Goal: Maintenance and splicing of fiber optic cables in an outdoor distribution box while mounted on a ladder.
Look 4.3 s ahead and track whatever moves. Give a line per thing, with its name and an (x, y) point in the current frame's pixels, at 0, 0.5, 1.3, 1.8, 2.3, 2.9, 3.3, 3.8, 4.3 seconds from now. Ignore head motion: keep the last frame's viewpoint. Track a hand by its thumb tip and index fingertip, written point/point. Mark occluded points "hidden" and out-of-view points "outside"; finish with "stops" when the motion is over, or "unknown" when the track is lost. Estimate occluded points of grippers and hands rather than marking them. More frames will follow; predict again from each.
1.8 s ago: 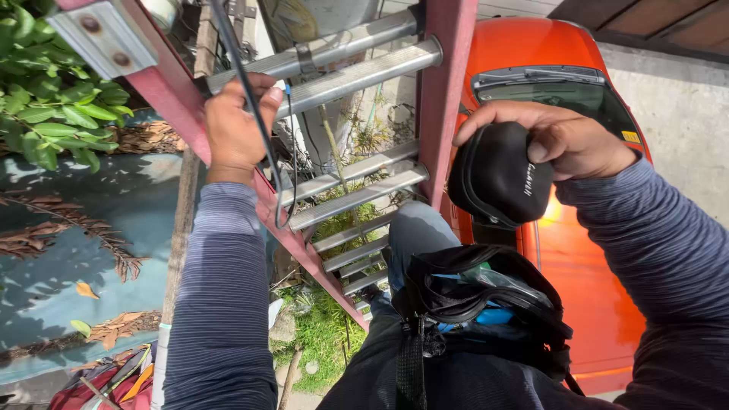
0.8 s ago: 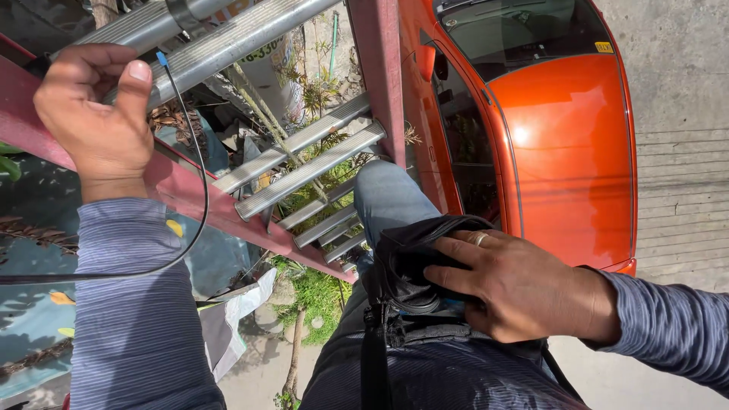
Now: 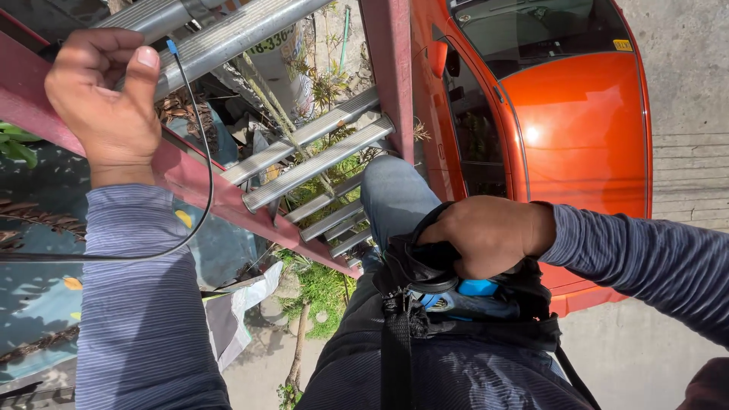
black zippered hard case: hidden hidden hidden (477, 230) (459, 229) (488, 237) (474, 238) (432, 225) (428, 233)
black fiber optic drop cable: (208, 205) (205, 205) (204, 217) (201, 206) (199, 209) (207, 203) (207, 194) (199, 195) (196, 197)
small blue plastic fiber length guide: hidden hidden (411, 253) (462, 249) (519, 245) hidden hidden hidden hidden
left hand: (145, 59)/(133, 50) (144, 58)/(133, 53) (140, 53)/(128, 45) (142, 75)/(135, 71) (137, 65)/(134, 69) (149, 53)/(132, 41) (151, 50)/(133, 40) (138, 49)/(117, 37) (129, 57)/(115, 44)
right hand: (464, 265)/(426, 250) (420, 264)/(430, 265) (439, 264)/(423, 257) (535, 274)/(544, 284) (474, 264)/(463, 210) (518, 268)/(502, 252) (520, 207)/(521, 201) (457, 249)/(451, 212) (442, 245)/(439, 201)

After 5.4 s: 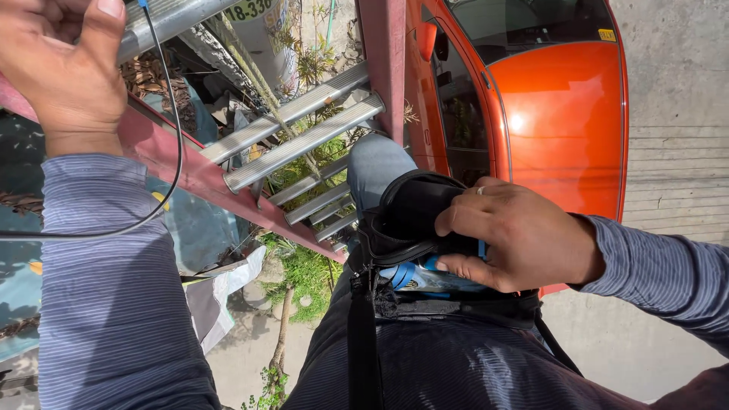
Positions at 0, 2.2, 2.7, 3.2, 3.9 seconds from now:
black zippered hard case: (426, 210) (391, 210) stops
right hand: (450, 265)/(448, 238) (402, 286)/(380, 273) (418, 289)/(426, 286) (424, 287)/(429, 282) (423, 284)/(424, 279)

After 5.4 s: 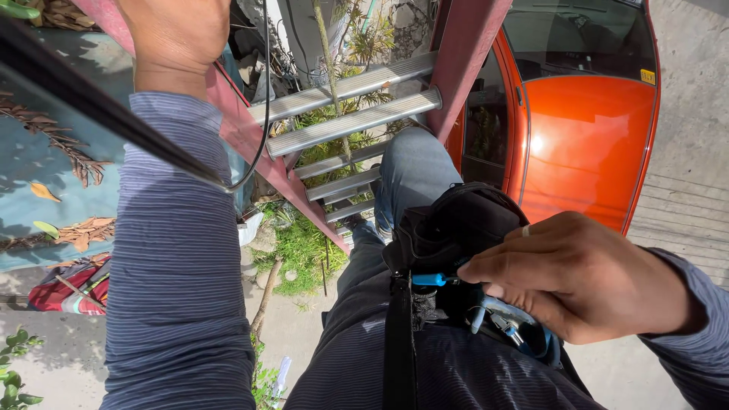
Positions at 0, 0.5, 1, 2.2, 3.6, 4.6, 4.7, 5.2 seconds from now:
black fiber optic drop cable: hidden (289, 162) (289, 149) (272, 158) (293, 171) (312, 186) (325, 189) (316, 181)
blue-handled fiber stripper: (439, 280) (521, 86) outside outside (157, 22) (159, 15) (161, 14) (173, 13)
right hand: (503, 295)/(471, 279) outside/(550, 14) outside outside (267, 23)/(286, 55) (262, 15)/(263, 17) (263, 20)/(271, 21) (269, 33)/(289, 36)

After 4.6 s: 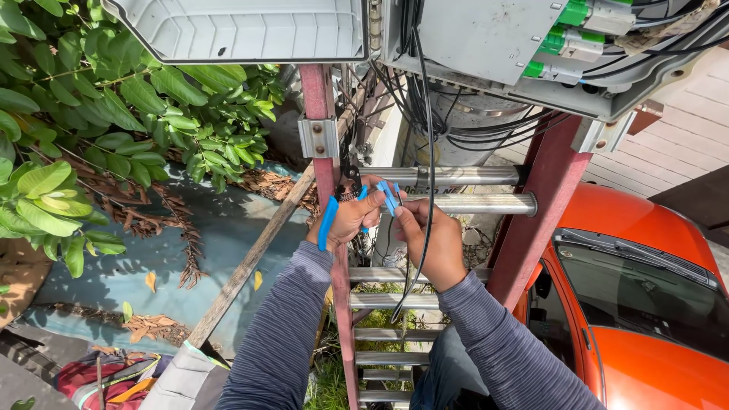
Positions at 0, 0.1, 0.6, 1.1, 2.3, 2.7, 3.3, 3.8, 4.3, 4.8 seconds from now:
black fiber optic drop cable: (396, 312) (404, 318) (399, 310) (380, 302) (359, 290) (360, 293) (347, 284) (371, 294) (326, 280) (330, 283)
blue-handled fiber stripper: (346, 198) (346, 197) (352, 198) (356, 196) (352, 197) (353, 197) (353, 199) (363, 185) (459, 201) (464, 204)
small blue plastic fiber length guide: (387, 197) (389, 196) (393, 197) (390, 190) (391, 193) (392, 194) (388, 184) (385, 178) (386, 179) (396, 187)
left hand: (378, 189)/(386, 185) (380, 190)/(390, 189) (389, 192)/(395, 190) (396, 191)/(397, 188) (389, 189)/(390, 187) (389, 190)/(384, 189) (383, 186)/(382, 181) (374, 179)/(380, 173) (386, 185)/(392, 184) (393, 187)/(403, 187)
right hand: (400, 210)/(398, 210) (400, 213)/(402, 213) (399, 218)/(408, 221) (395, 214)/(405, 219) (399, 216)/(401, 219) (397, 217)/(399, 220) (338, 223)/(369, 224) (356, 204)/(365, 205) (475, 219)/(461, 217) (485, 214)/(458, 190)

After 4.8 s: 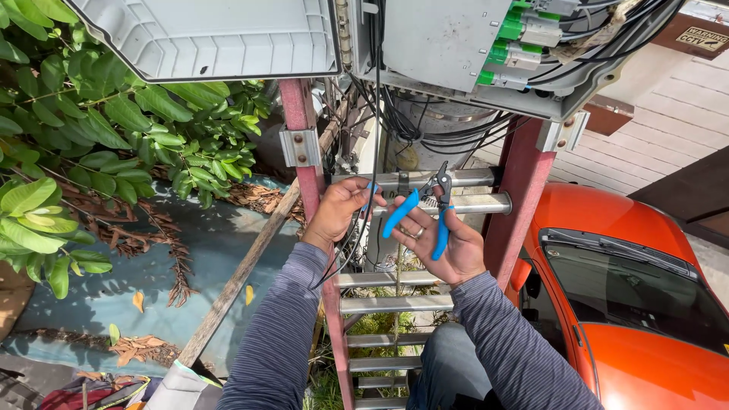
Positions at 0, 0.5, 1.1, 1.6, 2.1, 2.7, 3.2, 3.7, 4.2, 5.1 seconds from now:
black fiber optic drop cable: (313, 285) (301, 312) (307, 334) (312, 338) (311, 339) (313, 342) (308, 342) (300, 348) stops
blue-handled fiber stripper: (433, 200) (424, 230) (423, 238) (429, 237) (431, 238) (427, 239) (428, 240) (430, 239) (480, 195) (438, 244)
small blue plastic fiber length guide: (372, 190) (368, 201) (385, 227) (388, 230) (388, 231) (393, 234) (392, 235) (393, 240) (396, 236) (398, 238)
left hand: (369, 190)/(379, 189) (369, 206)/(376, 202) (386, 232)/(395, 222) (388, 236)/(393, 226) (388, 236)/(394, 228) (395, 240)/(402, 234) (395, 240)/(401, 235) (395, 245)/(404, 241) (394, 240)/(404, 234) (400, 244)/(406, 242)
right hand: (452, 208)/(427, 188) (425, 244)/(422, 213) (433, 258)/(415, 204) (441, 256)/(421, 204) (442, 257)/(422, 204) (439, 259)/(417, 203) (440, 256)/(420, 207) (446, 252)/(425, 214) (492, 214)/(471, 164) (456, 264)/(426, 215)

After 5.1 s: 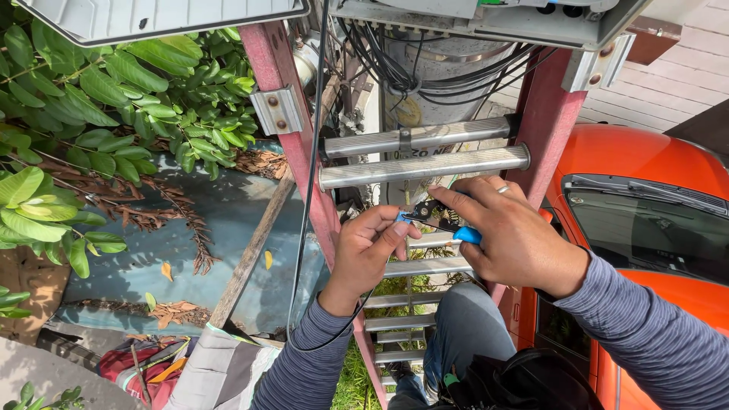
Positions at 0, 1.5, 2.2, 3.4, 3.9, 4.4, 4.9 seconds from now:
black zippered hard case: hidden (548, 380) (548, 380) (548, 380) (548, 380) (544, 376) (611, 398)
black fiber optic drop cable: (293, 344) (287, 354) (240, 362) (289, 252) (297, 243) (299, 245) (305, 244)
blue-handled fiber stripper: (449, 221) (528, 169) (457, 214) hidden outside stops
small blue plastic fiber length guide: (402, 218) (408, 229) (424, 249) (356, 146) (356, 143) (354, 144) (360, 150)
left hand: (404, 224)/(412, 220) (412, 236)/(414, 224) (435, 254)/(432, 249) (356, 147)/(357, 144) (358, 143)/(360, 142) (358, 141)/(355, 143) (364, 152)/(358, 148)
right hand: (469, 245)/(433, 190) (525, 188)/(524, 167) (451, 253)/(447, 237) outside (602, 377)/(588, 367) outside/(566, 357) outside/(620, 375)

